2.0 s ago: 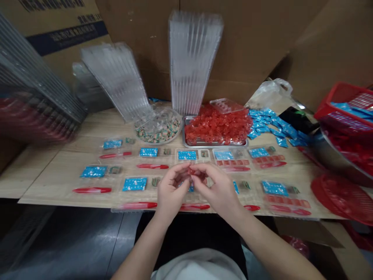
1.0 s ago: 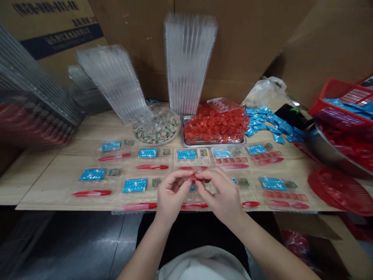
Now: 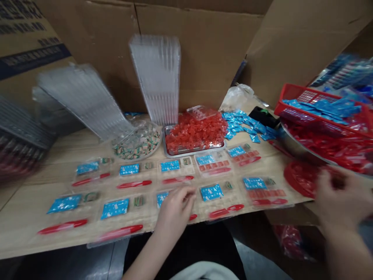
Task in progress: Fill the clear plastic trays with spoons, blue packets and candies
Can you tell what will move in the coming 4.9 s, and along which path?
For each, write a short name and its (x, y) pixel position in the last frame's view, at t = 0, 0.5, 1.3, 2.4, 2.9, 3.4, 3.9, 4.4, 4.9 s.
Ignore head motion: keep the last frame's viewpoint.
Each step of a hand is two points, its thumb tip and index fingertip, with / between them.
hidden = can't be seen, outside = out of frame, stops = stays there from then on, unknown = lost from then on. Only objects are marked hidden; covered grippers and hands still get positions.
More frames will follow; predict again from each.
red wrapped candy: hidden hidden (180, 162) (182, 173) (185, 175) (199, 176) (203, 187) (168, 182) (191, 185)
left hand: (193, 196)/(198, 192) (170, 147)/(174, 141) (182, 166)/(182, 156) (180, 174)/(179, 165) (183, 174)/(180, 165) (203, 183)/(203, 175) (207, 196)/(203, 197) (165, 180)/(170, 191) (190, 188)/(192, 187)
right hand: (316, 172)/(316, 169) (208, 147)/(205, 147) (187, 159)/(183, 159) (193, 167)/(194, 176) (188, 178)/(191, 187) (206, 168)/(210, 179) (213, 180)/(215, 189) (306, 175)/(316, 187) unknown

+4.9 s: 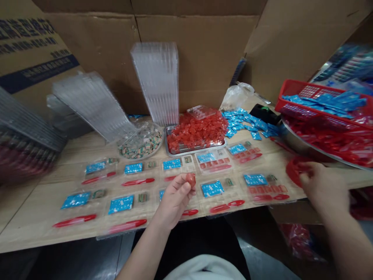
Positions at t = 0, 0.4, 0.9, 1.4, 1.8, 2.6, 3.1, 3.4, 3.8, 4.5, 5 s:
red wrapped candy: (191, 180) (191, 190) (176, 192) (164, 193) (164, 193) (165, 188) (166, 185) (172, 187) (172, 174) hidden hidden
red wrapped candy: hidden hidden hidden hidden (175, 140) (161, 194) (160, 186) (165, 188) (166, 175) (165, 174) (164, 174)
small clear candy insert tray: (182, 191) (182, 191) (182, 191) (182, 191) (182, 191) (182, 191) (178, 181) (182, 184) (180, 173) (183, 174) (179, 171)
small clear candy insert tray: hidden hidden hidden hidden hidden hidden hidden hidden hidden (142, 130) (135, 131)
left hand: (190, 183)/(192, 182) (193, 197)/(194, 190) (162, 225)/(170, 216) (161, 224)/(168, 217) (159, 225)/(167, 217) (163, 221)/(169, 217) (154, 207)/(158, 205) (163, 208)/(158, 199) (162, 173)/(153, 162) (168, 184)/(171, 172) (150, 184)/(153, 176)

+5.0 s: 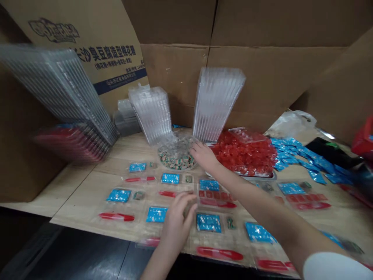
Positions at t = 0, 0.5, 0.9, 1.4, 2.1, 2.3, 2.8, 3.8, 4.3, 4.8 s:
small clear candy insert tray: (183, 145) (235, 211) (230, 193) (221, 223) (220, 225) (219, 224) (218, 221) (218, 221) hidden hidden
red wrapped candy: hidden hidden hidden (228, 170) (232, 211) (230, 217) (233, 218) stops
red wrapped candy: hidden hidden hidden hidden hidden hidden (233, 159) (225, 218) stops
red wrapped candy: hidden hidden hidden hidden hidden hidden hidden (224, 170) (228, 228) outside
left hand: (195, 206)/(196, 197) (208, 199)/(203, 194) (224, 206)/(225, 201) (213, 255)/(221, 245) (213, 250)/(217, 237) (213, 249)/(217, 237) (211, 249)/(218, 238) (213, 250)/(222, 239) (225, 225)/(220, 221) (206, 210)/(212, 209)
right hand: (194, 155)/(192, 155) (252, 216)/(249, 207) (243, 183)/(239, 183) (231, 173)/(227, 167) (235, 216)/(231, 217) (234, 221)/(230, 224) (231, 165)/(229, 162) (224, 174)/(224, 175) (233, 230)/(227, 225) (243, 230)/(236, 223)

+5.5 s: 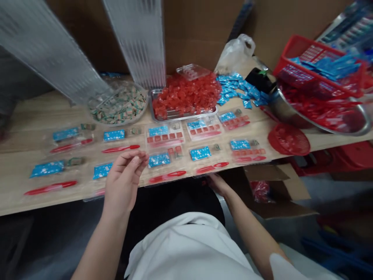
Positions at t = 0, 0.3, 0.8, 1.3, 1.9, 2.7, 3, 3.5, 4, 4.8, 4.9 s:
small clear candy insert tray: (167, 155) (167, 155) (167, 155) (167, 155) (163, 157) (160, 150) (160, 153) (159, 157) (165, 159) stops
red wrapped candy: (202, 181) (207, 181) (190, 172) (174, 170) (162, 153) hidden hidden hidden hidden hidden hidden
red wrapped candy: hidden hidden hidden hidden hidden (160, 134) (160, 147) (153, 153) (158, 158) hidden hidden
left hand: (139, 158)/(138, 155) (156, 166)/(155, 162) (188, 175)/(187, 171) (173, 172)/(170, 167) (163, 180)/(167, 178) (156, 151)/(152, 143) (158, 151)/(156, 145) (157, 179)/(160, 175) (155, 180)/(163, 175) (158, 148)/(156, 141) (156, 154)/(153, 145)
right hand: (207, 172)/(205, 174) (207, 186)/(206, 182) (196, 179)/(193, 164) (179, 172)/(170, 168) (160, 156)/(160, 154) (166, 132)/(164, 130) (166, 147)/(162, 148) (153, 157)/(153, 155) (157, 161)/(158, 158) (162, 149)/(155, 146) (162, 149)/(155, 143)

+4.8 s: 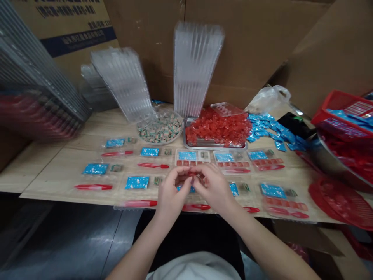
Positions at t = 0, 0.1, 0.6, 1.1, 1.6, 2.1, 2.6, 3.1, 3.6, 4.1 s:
small clear candy insert tray: (188, 184) (188, 184) (187, 183) (190, 179) (225, 177) (243, 195) (240, 201) stops
red wrapped candy: hidden hidden hidden (204, 178) (246, 179) (252, 191) (257, 202) hidden hidden hidden
red wrapped candy: hidden hidden hidden (195, 178) (241, 179) (248, 191) (255, 203) hidden hidden hidden
red wrapped candy: hidden hidden hidden (186, 178) (232, 179) (238, 191) (244, 202) hidden hidden hidden
red wrapped candy: hidden hidden hidden (178, 178) (223, 179) hidden hidden hidden hidden hidden
red wrapped candy: (192, 176) (192, 175) (178, 181) (170, 179) (216, 178) (220, 185) (223, 191) (227, 197) stops
small clear candy insert tray: hidden hidden hidden hidden hidden hidden hidden hidden (108, 163) (105, 146)
left hand: (191, 176)/(190, 168) (189, 181)/(187, 172) (175, 208)/(178, 202) (170, 200)/(174, 201) (212, 160)/(210, 162) (232, 220)/(234, 199) (230, 220)/(237, 209) (197, 207)/(204, 198) (119, 169)/(115, 159) (110, 168)/(110, 165)
right hand: (195, 177)/(190, 174) (195, 178)/(190, 171) (181, 184)/(181, 183) (225, 175)/(216, 164) (249, 177)/(245, 171) (281, 189)/(270, 183) (272, 199)/(268, 190) (251, 190)/(246, 184) (214, 183)/(209, 179) (207, 185)/(203, 183)

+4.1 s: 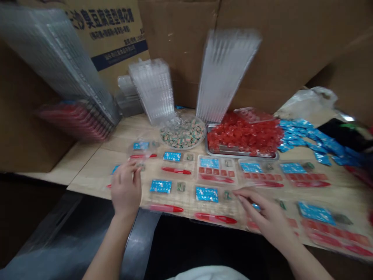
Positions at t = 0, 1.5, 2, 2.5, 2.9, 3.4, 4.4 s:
small clear candy insert tray: (137, 152) (221, 199) (227, 195) (222, 196) (222, 196) (221, 197) (220, 198)
red wrapped candy: hidden (251, 149) (247, 149) (238, 209) (233, 206) (240, 198) (235, 201)
left hand: (140, 172)/(140, 169) (214, 219)/(222, 214) (218, 193)/(221, 186) (230, 210)/(237, 205) (226, 207)/(228, 202) (216, 221)/(224, 218) (219, 218)/(223, 215)
right hand: (238, 199)/(231, 197) (250, 150)/(249, 148) (250, 151)/(242, 148) (242, 211)/(238, 206) (239, 209)/(234, 204) (244, 201)/(238, 191) (235, 202)/(231, 199)

